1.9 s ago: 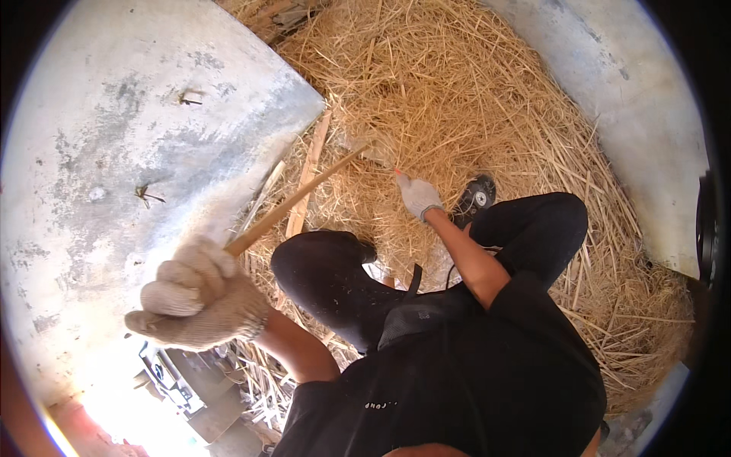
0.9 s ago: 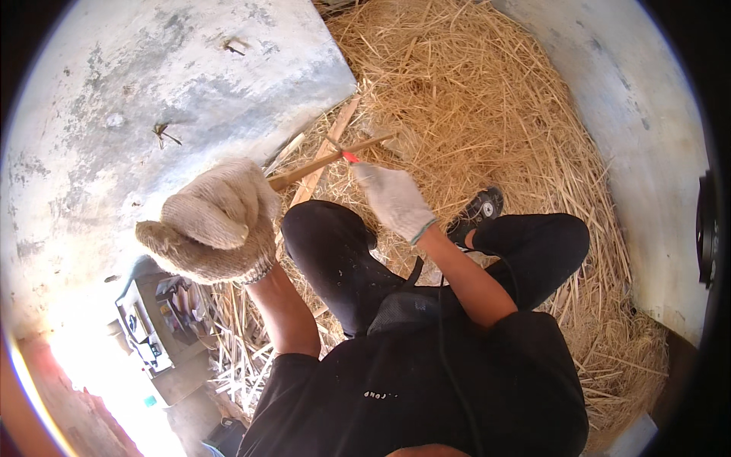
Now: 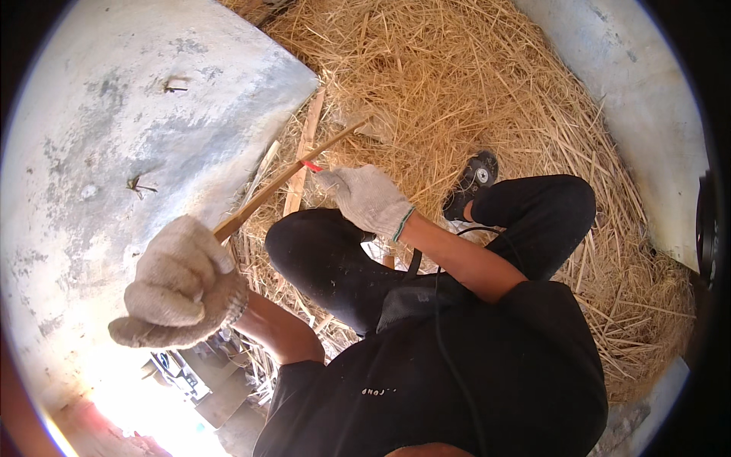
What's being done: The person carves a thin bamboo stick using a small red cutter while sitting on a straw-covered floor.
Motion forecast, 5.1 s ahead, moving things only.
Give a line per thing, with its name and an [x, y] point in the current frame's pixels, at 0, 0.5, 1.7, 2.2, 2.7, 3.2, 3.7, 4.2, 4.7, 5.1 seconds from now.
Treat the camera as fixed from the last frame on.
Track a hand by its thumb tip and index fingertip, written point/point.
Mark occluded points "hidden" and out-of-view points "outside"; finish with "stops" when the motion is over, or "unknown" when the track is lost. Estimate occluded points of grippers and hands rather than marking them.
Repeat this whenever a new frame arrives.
thin bamboo stick: [290, 173] [288, 145] [278, 147] [276, 158] [263, 161] [277, 161] [279, 157] [275, 174] [283, 188] [266, 196]
small red cutter: [313, 167] [376, 128] [367, 124] [345, 136] [336, 134] [369, 135] [355, 126] [360, 125] [371, 136] [382, 147]
left hand: [110, 336]/[194, 318] [94, 316]/[187, 305] [85, 290]/[154, 285] [94, 299]/[160, 290] [86, 277]/[141, 269] [97, 306]/[158, 291] [97, 307]/[161, 294] [111, 321]/[181, 309] [117, 319]/[190, 305] [109, 325]/[164, 295]
right hand: [320, 176]/[337, 188] [376, 136]/[391, 158] [367, 131]/[377, 155] [351, 145]/[361, 161] [339, 142]/[356, 157] [372, 140]/[385, 157] [357, 131]/[368, 147] [358, 129]/[368, 145] [389, 148]/[395, 166] [387, 151]/[402, 182]

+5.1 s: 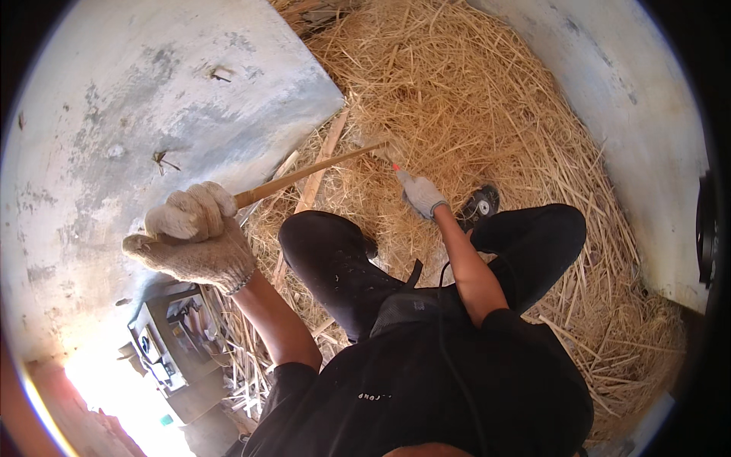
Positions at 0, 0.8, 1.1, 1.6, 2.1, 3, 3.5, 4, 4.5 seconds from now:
thin bamboo stick: [306, 171] [303, 167] [301, 168] [307, 173] [304, 177] [322, 176] [323, 173] [327, 168] [315, 170]
small red cutter: [395, 168] [374, 150] [346, 169] [352, 178] [356, 182] [336, 203] [380, 165] [393, 172] [360, 169]
left hand: [122, 258]/[190, 240] [132, 225]/[191, 217] [139, 217]/[183, 224] [145, 253]/[212, 282] [146, 262]/[207, 283] [148, 285]/[215, 289] [148, 274]/[205, 286] [146, 278]/[228, 291] [137, 273]/[203, 290]
right hand: [399, 172]/[409, 203] [378, 165]/[381, 190] [354, 185]/[359, 201] [348, 201]/[355, 203] [357, 206]/[356, 201] [345, 203]/[353, 212] [378, 174]/[386, 188] [394, 174]/[403, 189] [364, 173]/[379, 186]

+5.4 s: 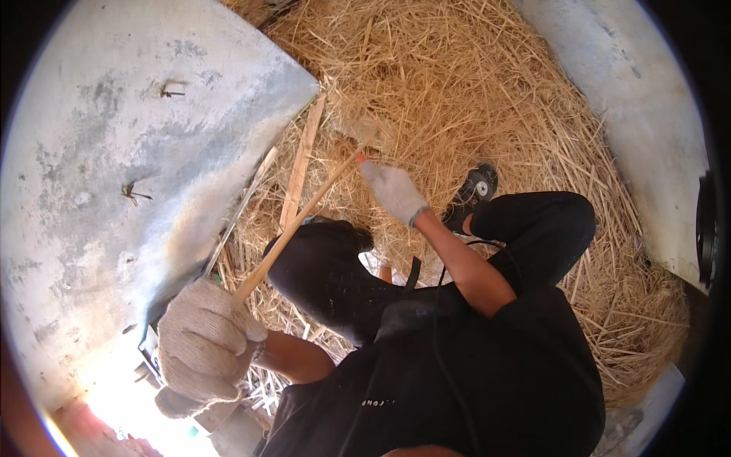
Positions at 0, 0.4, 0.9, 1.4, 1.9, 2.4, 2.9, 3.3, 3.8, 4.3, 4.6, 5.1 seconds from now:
thin bamboo stick: [302, 216] [286, 236] [277, 248] [268, 248] [282, 248] [275, 236] [273, 277] [279, 284] [290, 288] [282, 255] [277, 241] [281, 213]
small red cutter: [360, 159] [350, 181] [343, 203] [356, 191] [384, 174] [322, 197] [320, 215] [331, 191] [370, 177] [377, 177] [340, 197] [345, 181]
left hand: [173, 409]/[241, 386] [159, 402]/[233, 381] [147, 382]/[221, 378] [146, 388]/[226, 383] [160, 399]/[239, 388] [146, 377]/[216, 375] [152, 368]/[216, 373] [146, 366]/[220, 370] [159, 390]/[238, 377] [161, 401]/[234, 378] [154, 393]/[228, 379] [134, 371]/[201, 365]
right hand: [365, 168]/[373, 181] [358, 192]/[372, 196] [351, 213]/[354, 213] [354, 210]/[363, 213] [378, 183]/[393, 193] [323, 214]/[338, 209] [321, 229]/[335, 228] [330, 201]/[353, 203] [376, 193]/[378, 196] [375, 189]/[386, 195] [345, 206]/[356, 212] [352, 186]/[358, 189]

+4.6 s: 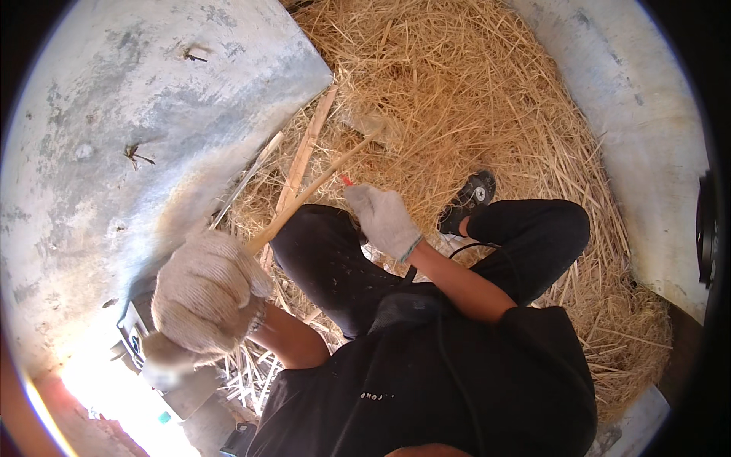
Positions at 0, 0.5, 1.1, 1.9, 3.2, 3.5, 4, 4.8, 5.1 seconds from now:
thin bamboo stick: [308, 192] [308, 171] [301, 158] [304, 163] [298, 177] [306, 178] [306, 176] [297, 183] [298, 197]
small red cutter: [347, 182] [352, 168] [350, 150] [370, 131] [323, 186] [370, 153] [335, 173] [327, 174] [400, 177]
left hand: [142, 351]/[230, 343] [120, 325]/[201, 324] [115, 280]/[158, 291] [106, 287]/[161, 292] [118, 314]/[195, 321] [122, 322]/[207, 324] [120, 318]/[205, 320] [114, 310]/[186, 312] [125, 320]/[198, 326]
right hand: [353, 190]/[361, 200] [361, 173]/[364, 178] [359, 151]/[366, 166] [374, 138]/[382, 159] [330, 202]/[341, 211] [369, 161]/[374, 182] [340, 183]/[350, 196] [332, 184]/[351, 193] [395, 177]/[405, 201]

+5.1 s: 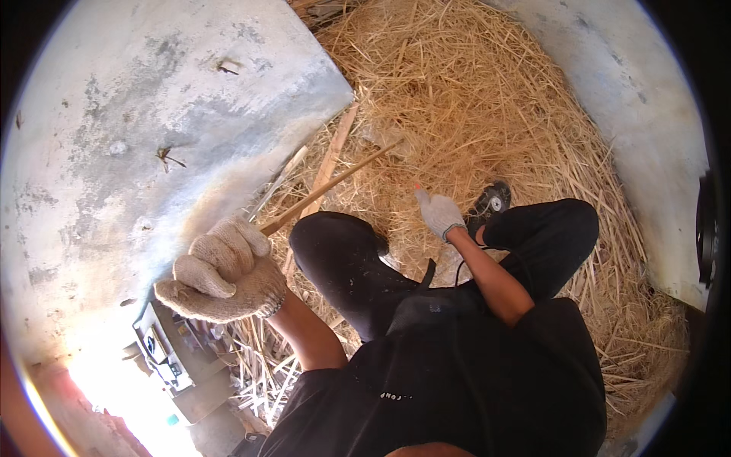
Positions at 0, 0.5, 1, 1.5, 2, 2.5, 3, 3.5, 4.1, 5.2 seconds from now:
thin bamboo stick: [326, 187] [334, 181] [333, 178] [345, 177] [338, 164] [329, 163] [327, 171] [326, 170] [332, 164] [318, 182]
small red cutter: [418, 187] [344, 200] [360, 189] [374, 174] [358, 182] [359, 187] [381, 173] [369, 163] [392, 154] [359, 176]
left hand: [155, 288]/[226, 299] [158, 288]/[250, 298] [157, 286]/[252, 296] [160, 286]/[262, 297] [143, 270]/[229, 280] [144, 270]/[221, 274] [155, 274]/[225, 285] [153, 261]/[209, 280] [144, 246]/[206, 271] [150, 278]/[230, 288]
right hand: [414, 187]/[424, 210] [349, 210]/[364, 219] [362, 204]/[376, 212] [381, 182]/[388, 191] [371, 187]/[370, 203] [364, 195]/[371, 213] [385, 179]/[390, 196] [371, 170]/[382, 179] [397, 158]/[400, 172] [362, 186]/[372, 208]

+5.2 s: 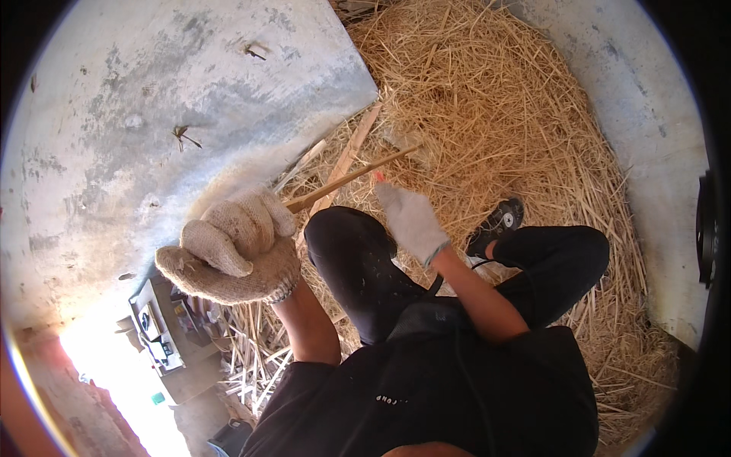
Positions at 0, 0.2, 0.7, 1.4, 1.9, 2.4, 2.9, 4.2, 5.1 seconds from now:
thin bamboo stick: [345, 179] [352, 182] [372, 179] [381, 177] [378, 177] [371, 175] [377, 173] [356, 164] [357, 175]
small red cutter: [379, 177] [368, 189] [398, 172] [421, 176] [404, 168] [385, 192] [412, 171] [421, 161] [349, 206]
left hand: [156, 260]/[240, 280] [164, 266]/[258, 282] [170, 269]/[273, 290] [171, 278]/[279, 296] [172, 285]/[279, 298] [165, 271]/[269, 292] [163, 271]/[270, 292] [151, 246]/[220, 261] [162, 287]/[235, 277]
right hand: [382, 187]/[388, 210] [376, 198]/[383, 222] [397, 188]/[404, 204] [420, 181]/[422, 196] [401, 177]/[408, 195] [381, 203]/[392, 215] [409, 179]/[413, 201] [420, 167]/[420, 177] [361, 213]/[367, 233]

